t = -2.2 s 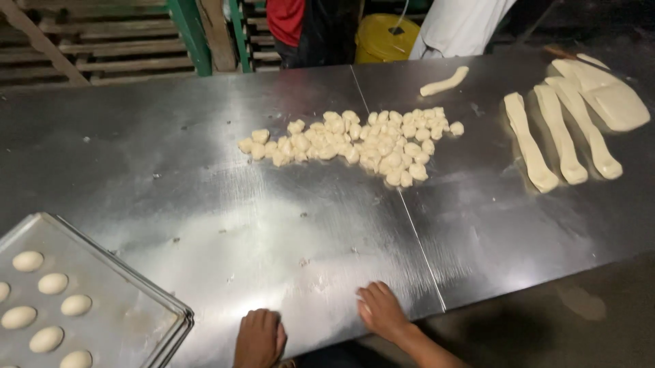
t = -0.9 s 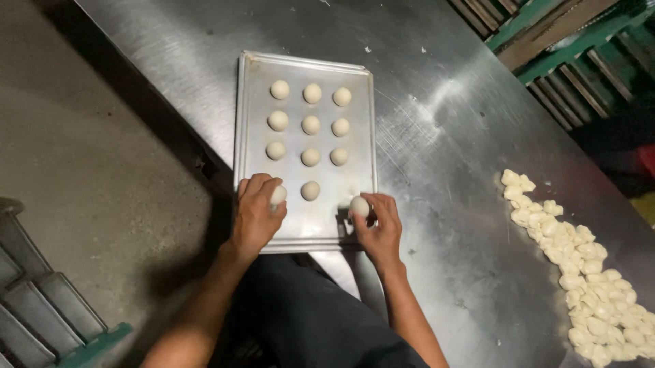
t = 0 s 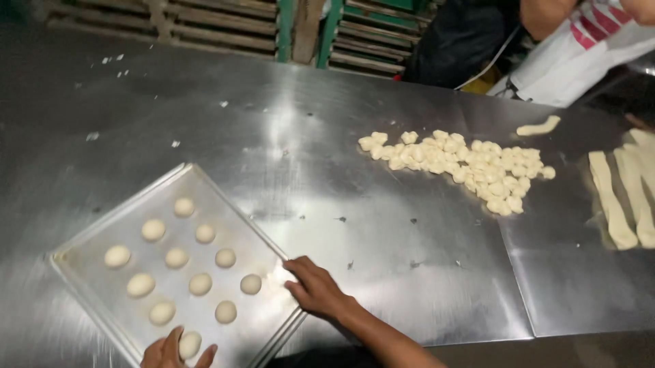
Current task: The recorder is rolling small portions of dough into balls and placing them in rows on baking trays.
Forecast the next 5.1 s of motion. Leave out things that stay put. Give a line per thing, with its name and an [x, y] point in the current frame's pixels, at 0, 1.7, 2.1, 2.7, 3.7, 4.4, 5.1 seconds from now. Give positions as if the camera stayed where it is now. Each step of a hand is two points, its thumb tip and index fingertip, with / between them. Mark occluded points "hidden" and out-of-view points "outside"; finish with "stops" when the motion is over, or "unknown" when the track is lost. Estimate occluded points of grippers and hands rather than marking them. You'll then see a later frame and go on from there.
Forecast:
right hand: [288, 284]/[286, 263] [473, 321]/[466, 297] [459, 281]/[464, 272] [446, 316]/[445, 307] [468, 286]/[466, 274] [468, 295]/[465, 282] [451, 297]/[447, 284]

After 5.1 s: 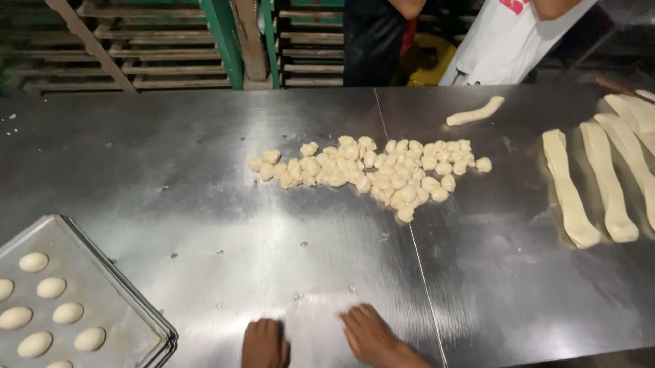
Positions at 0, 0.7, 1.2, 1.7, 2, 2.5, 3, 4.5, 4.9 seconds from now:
metal baking tray with twelve dough balls: [61, 307] [61, 307] [61, 307] [61, 307] [61, 307] [61, 307] [61, 307] [61, 307] [44, 338]
round dough ball: hidden [338, 297] [365, 271] hidden hidden hidden hidden hidden hidden
left hand: [282, 334]/[277, 321] [287, 298]/[277, 287] [268, 301]/[259, 294] outside outside outside outside outside outside
right hand: [348, 324]/[343, 310] [346, 279]/[345, 270] [371, 260]/[378, 255] [216, 261]/[217, 249] [18, 242]/[38, 212] outside/[22, 218] [1, 280]/[15, 242] outside outside

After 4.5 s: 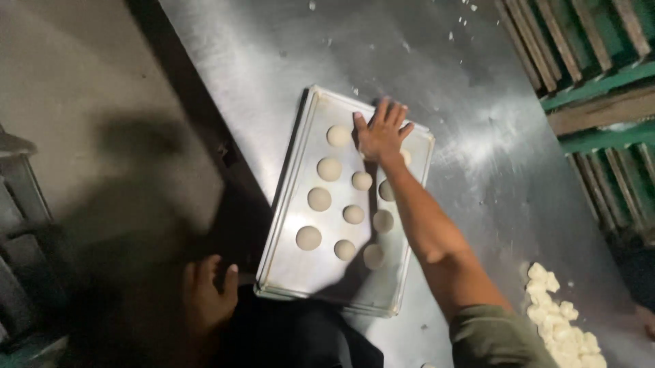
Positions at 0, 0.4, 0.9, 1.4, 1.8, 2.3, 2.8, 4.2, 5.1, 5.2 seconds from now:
metal baking tray with twelve dough balls: [348, 201] [344, 212] [349, 206] [350, 210] [351, 213] [276, 140] [230, 63] [237, 80] stops
stack of metal baking trays: hidden hidden hidden hidden [360, 241] [360, 241] [360, 241] [415, 346] [392, 326] [390, 326]
round dough ball: outside outside outside outside outside outside outside outside [415, 250] [411, 245]
left hand: [238, 273]/[221, 264] [268, 288]/[251, 287] [268, 283]/[253, 282] [266, 279]/[255, 282] [265, 281]/[262, 282] [228, 205]/[224, 182] [179, 127]/[173, 103] [289, 329]/[290, 305] [304, 347]/[306, 325] [304, 349]/[304, 327]
right hand: [357, 120]/[389, 104] [340, 166]/[373, 143] [335, 227]/[353, 199] [399, 315]/[405, 307] [397, 322]/[394, 310] [298, 293]/[314, 268] [318, 353]/[329, 340] outside [414, 258]/[430, 250] [409, 251]/[425, 243]

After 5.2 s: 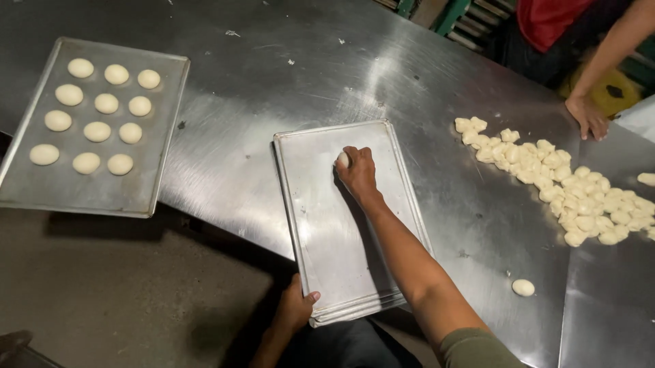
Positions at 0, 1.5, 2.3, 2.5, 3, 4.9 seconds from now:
metal baking tray with twelve dough balls: [95, 127] [95, 127] [95, 127] [95, 127] [95, 127] [148, 143]
stack of metal baking trays: [351, 221] [353, 212] [372, 223] [372, 223] [372, 223] [475, 256]
round dough ball: [523, 287] [523, 287] [537, 285] [526, 282] [376, 225] [479, 242]
left hand: [316, 292]/[308, 277] [317, 284]/[309, 284] [545, 304]/[557, 275] [538, 293]/[541, 273] [391, 233]/[384, 218] [237, 189]/[232, 191]
right hand: [338, 163]/[346, 149] [430, 242]/[431, 250] [592, 331]/[597, 321] [614, 327]/[644, 329] [585, 304]/[597, 296] [559, 336]/[555, 335]

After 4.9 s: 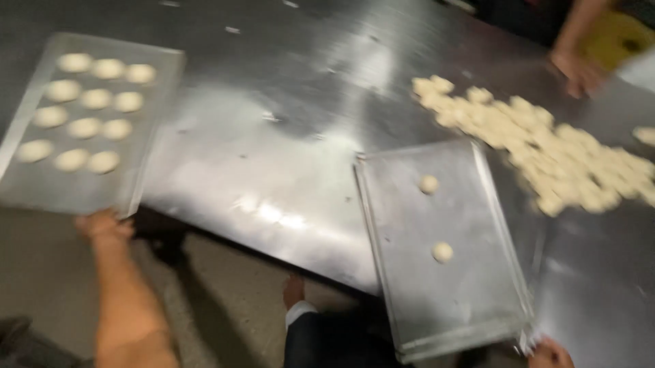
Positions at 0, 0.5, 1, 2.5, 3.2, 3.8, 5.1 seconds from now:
metal baking tray with twelve dough balls: [90, 125] [245, 189] [262, 179] hidden hidden hidden [248, 190]
stack of metal baking trays: [442, 248] [450, 231] stops
round dough ball: hidden hidden hidden outside outside [654, 357] hidden
left hand: [184, 173]/[180, 176] [282, 268]/[252, 265] [303, 256]/[276, 250] [587, 320]/[576, 304] [580, 327]/[572, 319] [607, 333]/[603, 323] [615, 276]/[605, 267]

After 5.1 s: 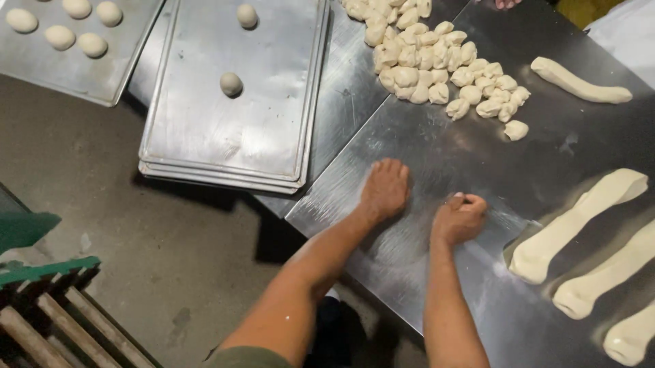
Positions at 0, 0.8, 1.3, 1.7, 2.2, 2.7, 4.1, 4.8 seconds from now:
round dough ball: [247, 15] [247, 15] [247, 15] [247, 15] [247, 15] outside [243, 4] [243, 4]
round dough ball: [231, 84] [231, 84] [231, 84] [231, 84] [231, 84] [231, 84] [232, 75] [224, 65]
round dough ball: hidden [454, 216] [454, 247] [455, 269] [344, 187] [320, 179] [221, 107] [222, 107]
left hand: [405, 190]/[400, 179] [411, 201]/[406, 187] [392, 209]/[392, 194] [286, 109]/[288, 91] [241, 23]/outside [244, 13]/outside [228, 89]/[235, 62] [202, 119]/[195, 99]
right hand: [456, 199]/[466, 201] [447, 211]/[455, 208] [455, 225]/[471, 226] [440, 245]/[451, 244] [338, 177]/[348, 179] [313, 169]/[327, 169] [208, 111]/[224, 96] [380, 98]/[394, 85]

